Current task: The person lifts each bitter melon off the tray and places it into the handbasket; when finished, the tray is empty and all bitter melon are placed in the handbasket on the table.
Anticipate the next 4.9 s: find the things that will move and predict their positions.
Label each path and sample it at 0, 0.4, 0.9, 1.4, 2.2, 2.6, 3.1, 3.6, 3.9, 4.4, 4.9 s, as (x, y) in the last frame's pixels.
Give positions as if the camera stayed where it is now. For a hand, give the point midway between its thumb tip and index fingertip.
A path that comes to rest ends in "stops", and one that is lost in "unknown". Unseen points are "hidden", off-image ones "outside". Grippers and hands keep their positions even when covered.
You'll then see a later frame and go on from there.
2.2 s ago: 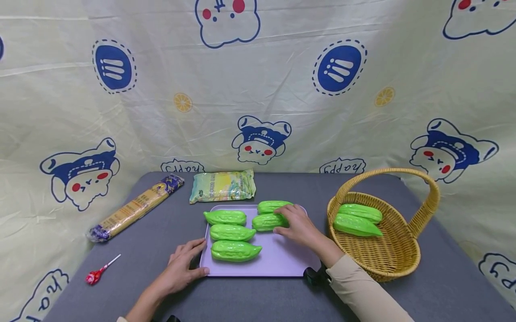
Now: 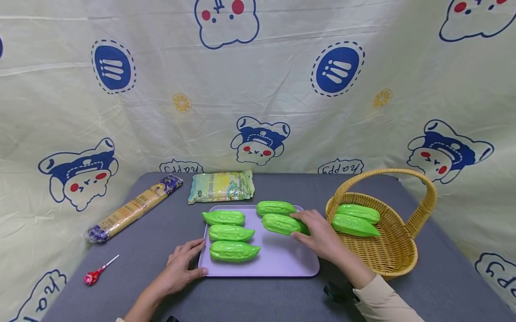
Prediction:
green bitter melon: (285, 225) (293, 225) (316, 227) (337, 231) (364, 235) (365, 236) (360, 239) stops
right hand: (298, 224) (307, 223) (330, 226) (351, 231) (378, 234) (377, 235) (372, 237) (369, 239) stops

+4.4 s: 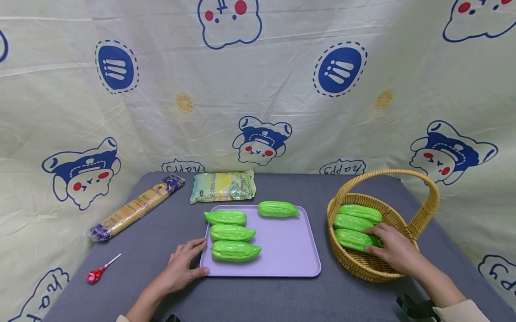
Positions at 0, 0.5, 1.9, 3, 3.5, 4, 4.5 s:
right hand: (369, 239) (369, 239) (369, 239) (365, 234) (349, 238) (332, 240) (315, 235)

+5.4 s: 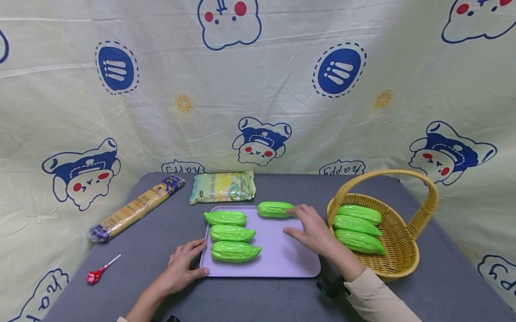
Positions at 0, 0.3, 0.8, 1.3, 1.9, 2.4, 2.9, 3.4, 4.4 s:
right hand: (293, 219) (291, 213) (290, 204) (291, 198) (292, 198) (290, 197) (290, 202) (288, 206) (287, 214)

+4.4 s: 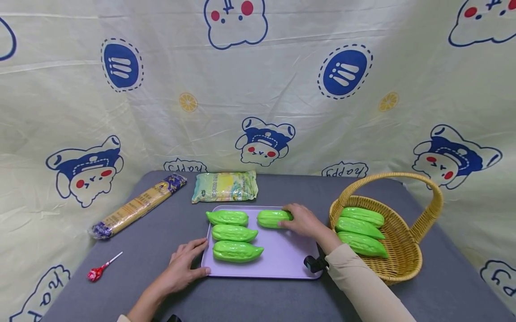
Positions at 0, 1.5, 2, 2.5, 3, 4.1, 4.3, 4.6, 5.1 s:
green bitter melon: (278, 219) (284, 217) (292, 218) (307, 222) (330, 226) (370, 248) (372, 250) (373, 255) (372, 258)
right hand: (289, 215) (296, 214) (306, 216) (321, 220) (344, 225) (381, 247) (382, 250) (383, 254) (381, 257)

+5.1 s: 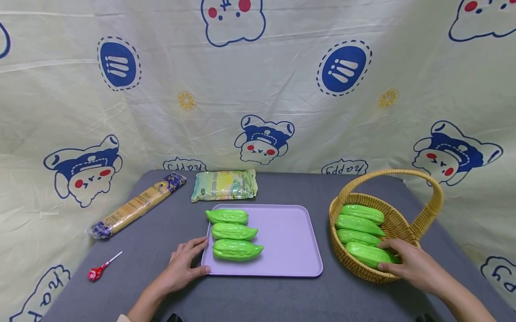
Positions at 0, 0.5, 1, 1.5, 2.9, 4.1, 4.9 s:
right hand: (381, 255) (378, 255) (376, 255) (375, 246) (302, 251) (257, 248) (250, 249)

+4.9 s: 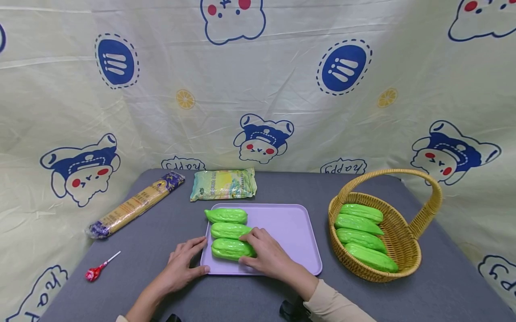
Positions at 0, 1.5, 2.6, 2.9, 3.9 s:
green bitter melon: (235, 250) (266, 241) (308, 231) (322, 229) (379, 232)
right hand: (249, 249) (277, 242) (318, 231) (332, 228) (389, 231)

